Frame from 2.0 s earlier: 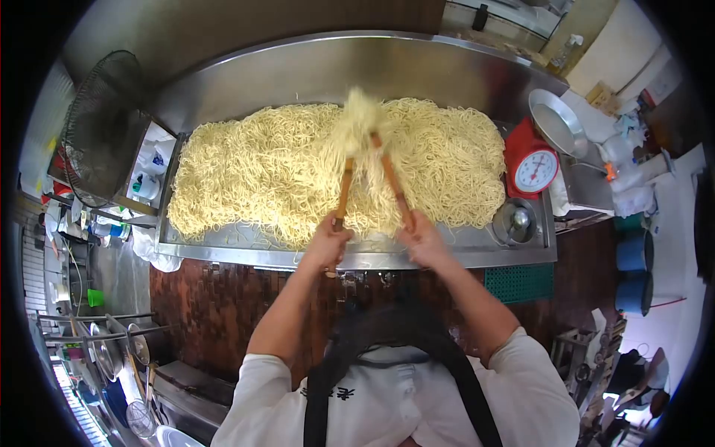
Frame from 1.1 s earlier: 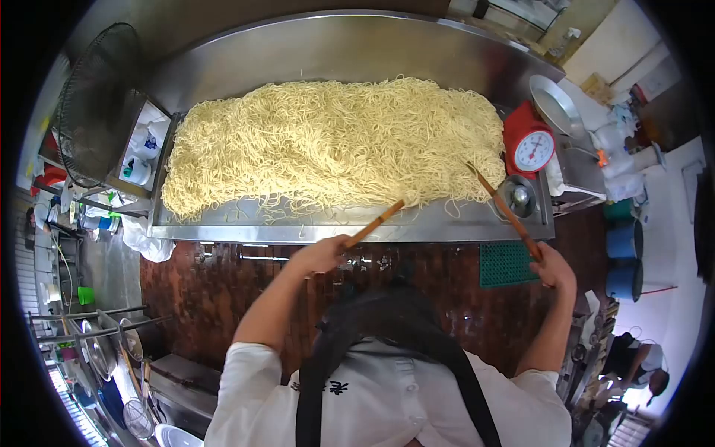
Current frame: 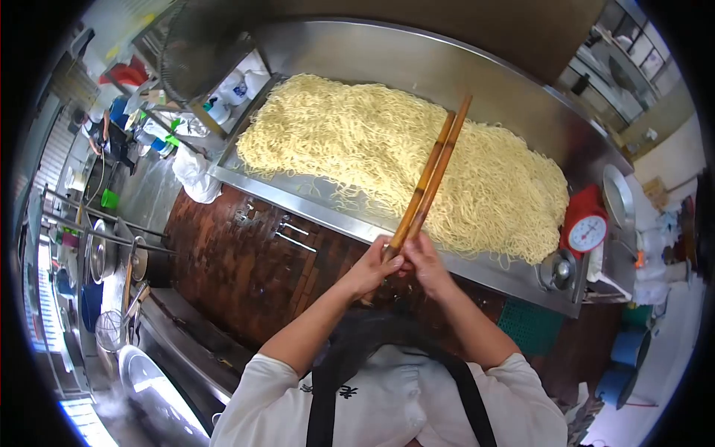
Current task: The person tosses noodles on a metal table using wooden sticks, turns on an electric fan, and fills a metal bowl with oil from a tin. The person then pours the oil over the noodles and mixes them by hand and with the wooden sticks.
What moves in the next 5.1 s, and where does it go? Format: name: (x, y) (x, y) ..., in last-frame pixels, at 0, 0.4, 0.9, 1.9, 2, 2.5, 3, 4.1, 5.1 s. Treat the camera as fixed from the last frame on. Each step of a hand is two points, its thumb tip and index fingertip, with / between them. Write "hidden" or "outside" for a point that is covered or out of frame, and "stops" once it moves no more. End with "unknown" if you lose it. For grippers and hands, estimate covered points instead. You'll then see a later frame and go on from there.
yellowish wooden stick with dark bands: (419, 190) (329, 202) (221, 159) (241, 137) (241, 131) (244, 126) stops
reddish-brown wooden stick: (439, 171) (347, 200) (226, 157) (247, 127) (248, 121) stops
pile of yellow noodles: (404, 163) (404, 163) (404, 163) (329, 114) (336, 121) (331, 120) (321, 108) (331, 121) (334, 106)
left hand: (402, 256)/(398, 244) (283, 267)/(295, 238) (207, 209)/(205, 187) (226, 153)/(223, 141) (232, 143)/(229, 133) (269, 142)/(271, 132) (257, 121)/(256, 111) (293, 105)/(294, 94) (295, 104)/(294, 105)
right hand: (407, 241)/(402, 234) (388, 144)/(381, 150) (394, 191)/(395, 186) (272, 138)/(272, 123) (272, 136)/(271, 121) (280, 122)/(284, 104) (293, 125)/(299, 103) (303, 148)/(299, 143) (338, 101)/(337, 92)

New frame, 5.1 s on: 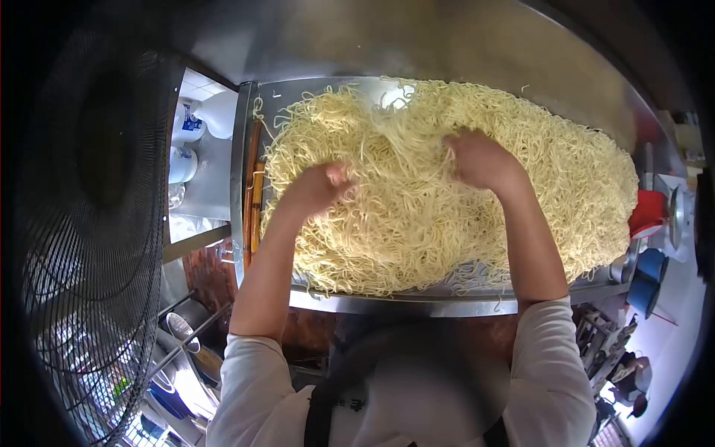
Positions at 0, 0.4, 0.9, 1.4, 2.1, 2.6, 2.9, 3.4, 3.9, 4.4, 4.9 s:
pile of yellow noodles: (447, 182) (462, 187) (477, 198) (517, 228) (504, 216) (485, 202) (469, 195) (452, 188) (460, 194) (464, 197) (457, 204)
left hand: (356, 184)/(343, 172) (354, 138)/(342, 112) (329, 179)/(326, 153) (312, 105)/(308, 77) (383, 191)/(392, 151) (304, 132)/(289, 109) (330, 162)/(318, 144) (346, 185)/(327, 162) (325, 195)/(295, 165) (289, 226)/(259, 200) (329, 273)/(335, 247)
right hand: (450, 169)/(433, 137) (377, 153)/(365, 116) (462, 179)/(455, 143) (401, 212)/(403, 171) (422, 216)/(417, 187) (414, 151)/(407, 110) (404, 169)/(377, 154) (393, 179)/(385, 150) (418, 202)/(412, 161) (414, 226)/(409, 187) (487, 279)/(489, 261)

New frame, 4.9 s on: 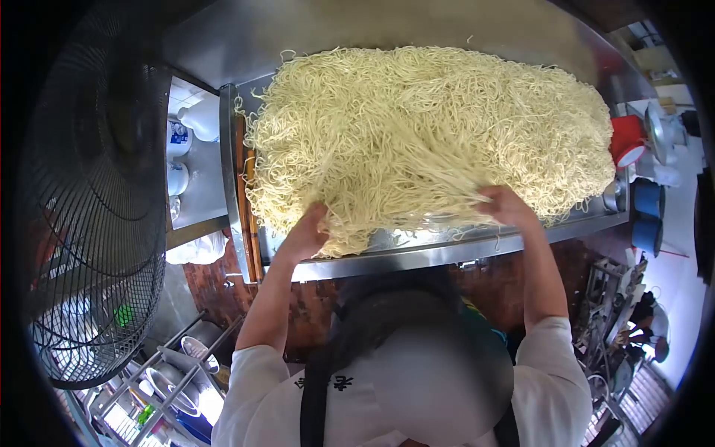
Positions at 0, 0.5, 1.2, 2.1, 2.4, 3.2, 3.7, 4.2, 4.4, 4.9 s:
pile of yellow noodles: (428, 143) (469, 140) (542, 138) (534, 133) (481, 139) (490, 140) (534, 138) (528, 137) (552, 137) (554, 141)
left hand: (325, 232)/(326, 207) (427, 115)/(415, 91) (493, 121)/(490, 77) (484, 55)/(462, 23) (442, 132)/(432, 113) (463, 150)/(435, 127) (457, 97)/(416, 70) (502, 113)/(489, 103) (437, 86)/(409, 62) (485, 94)/(468, 76)
right hand: (475, 208)/(474, 193) (451, 201)/(443, 177) (544, 150)/(537, 131) (561, 166)/(559, 147) (536, 179)/(533, 154) (491, 147)/(490, 111) (509, 121)/(523, 75) (496, 144)/(492, 126) (545, 125)/(545, 99) (522, 168)/(526, 140)

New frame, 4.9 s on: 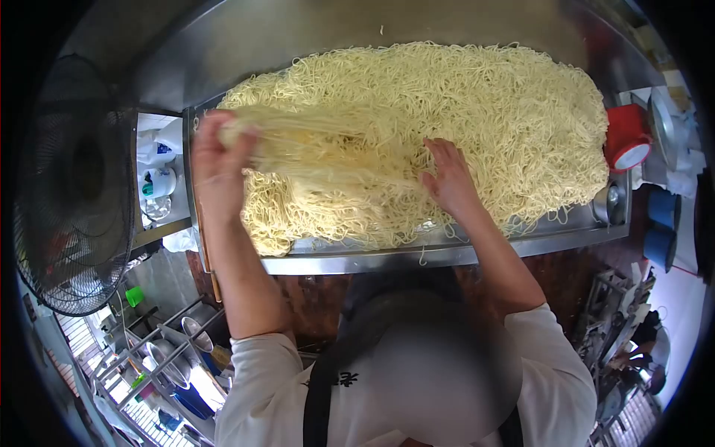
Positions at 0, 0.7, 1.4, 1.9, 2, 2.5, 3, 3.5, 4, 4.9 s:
pile of yellow noodles: (409, 143) (404, 144) (395, 149) (444, 146) (454, 144) (492, 138) (481, 131) (494, 120) (485, 128) (500, 133)
left hand: (253, 126)/(242, 111) (283, 215)/(266, 188) (321, 229)/(313, 201) (440, 183)/(428, 153) (463, 181)/(453, 157) (454, 133)/(447, 111) (476, 155)/(469, 125) (435, 89)/(421, 65) (512, 89)/(499, 67) (480, 33)/(451, 1)
right hand: (425, 175)/(429, 140) (426, 217)/(423, 179) (479, 201)/(484, 167) (529, 209)/(531, 186) (509, 199)/(507, 182) (577, 193)/(582, 164) (492, 89)/(491, 52) (530, 72)/(518, 38) (508, 131)/(518, 93) (487, 121)/(502, 81)

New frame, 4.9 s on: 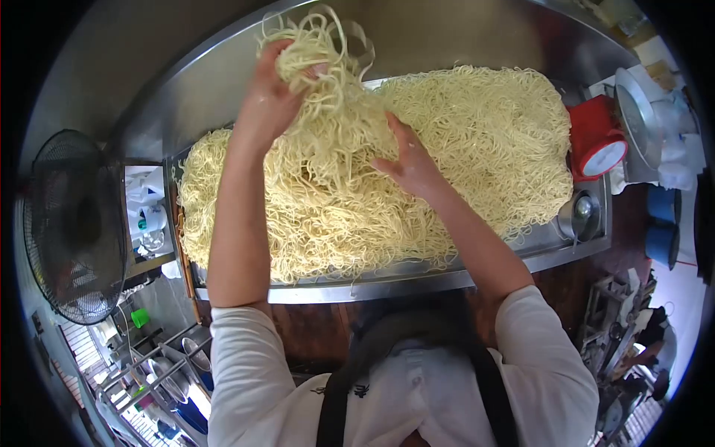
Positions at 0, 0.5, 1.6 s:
left hand: (318, 87)/(296, 60) (313, 153)/(298, 131) (297, 172)/(280, 151)
right hand: (373, 164)/(391, 115) (349, 176)/(343, 148) (390, 141)/(376, 114)

